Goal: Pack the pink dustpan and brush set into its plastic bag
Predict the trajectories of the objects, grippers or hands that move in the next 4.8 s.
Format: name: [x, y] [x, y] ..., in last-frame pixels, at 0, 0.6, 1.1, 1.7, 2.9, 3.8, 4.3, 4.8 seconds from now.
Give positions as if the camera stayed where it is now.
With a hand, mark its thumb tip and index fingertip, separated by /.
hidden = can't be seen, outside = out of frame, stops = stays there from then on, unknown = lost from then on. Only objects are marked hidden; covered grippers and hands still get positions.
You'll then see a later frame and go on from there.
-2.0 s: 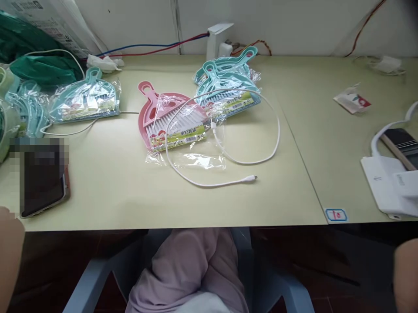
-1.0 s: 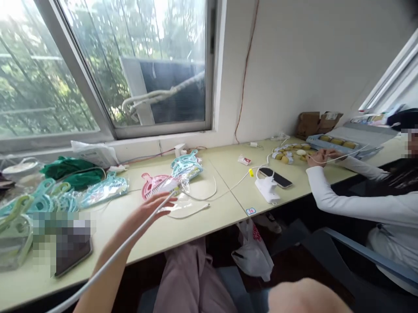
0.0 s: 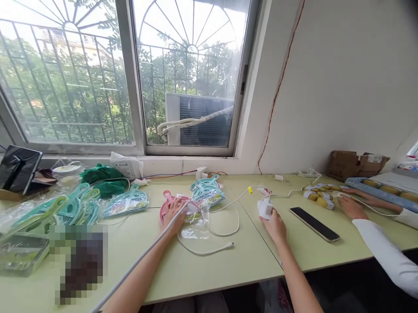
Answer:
clear plastic bag: [195, 230] [195, 230] [195, 230] [195, 230] [167, 203] [145, 202] [141, 216] [141, 216]
left hand: [183, 211]/[187, 205] [185, 210]/[188, 205] [180, 207]/[180, 200] [175, 211]/[172, 206] [164, 194]/[161, 196] [130, 210]/[107, 209] unknown

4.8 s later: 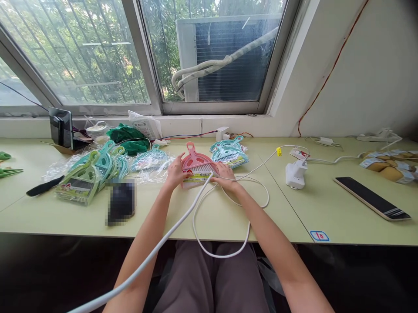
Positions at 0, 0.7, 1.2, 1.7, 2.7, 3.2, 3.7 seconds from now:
pink dustpan and brush set: [198, 167] [197, 169] [195, 169] [197, 170] [197, 169] [203, 162] [209, 160]
left hand: [192, 174]/[186, 154] [195, 175]/[194, 159] [186, 162]/[184, 161] [185, 162]/[184, 161] [194, 174]/[189, 168] [199, 170]/[194, 157] [204, 167]/[197, 159]
right hand: [210, 180]/[212, 162] [211, 171]/[211, 163] [212, 179]/[209, 165] [212, 169]/[209, 165] [212, 172]/[216, 160] [219, 163]/[224, 156] unknown

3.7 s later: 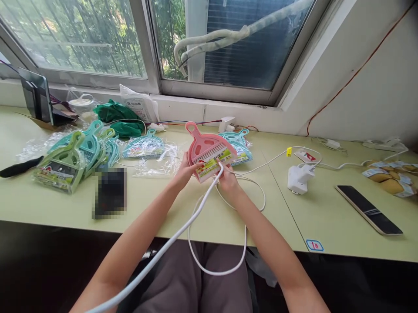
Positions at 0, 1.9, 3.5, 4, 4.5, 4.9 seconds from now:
pink dustpan and brush set: [210, 155] [209, 166] [209, 162] [206, 164] stops
clear plastic bag: [155, 163] [164, 151] [186, 155] [179, 172] [183, 174] [184, 168]
left hand: [204, 163]/[197, 151] [169, 158]/[177, 157] [187, 153]/[180, 143] [173, 147]/[178, 150] [179, 152]/[184, 154] [153, 140]/[176, 142]

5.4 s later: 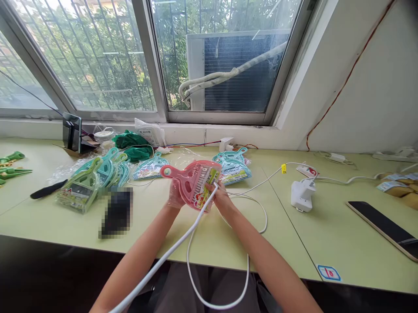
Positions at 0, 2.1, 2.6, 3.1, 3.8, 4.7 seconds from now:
pink dustpan and brush set: [197, 183] [206, 176] [207, 172] [205, 184] [203, 186] [198, 186]
clear plastic bag: [193, 178] [206, 171] [207, 171] [203, 184] [202, 188] [199, 187]
left hand: [183, 168]/[199, 167] [199, 179]/[199, 174] [201, 180]/[206, 175] [195, 171]/[189, 160] [212, 176]/[208, 172] [191, 164]/[190, 162]
right hand: [205, 185]/[207, 178] [213, 181]/[215, 169] [211, 180]/[216, 169] [216, 192]/[210, 177] [213, 191]/[210, 178] [217, 177]/[225, 167]

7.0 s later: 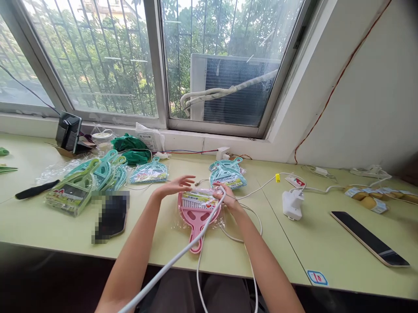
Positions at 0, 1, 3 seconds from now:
pink dustpan and brush set: [198, 210] [207, 177] [159, 167]
clear plastic bag: [198, 212] [205, 177] [159, 167]
right hand: [211, 195]/[213, 185] [223, 179]/[223, 172] [211, 188]/[207, 185]

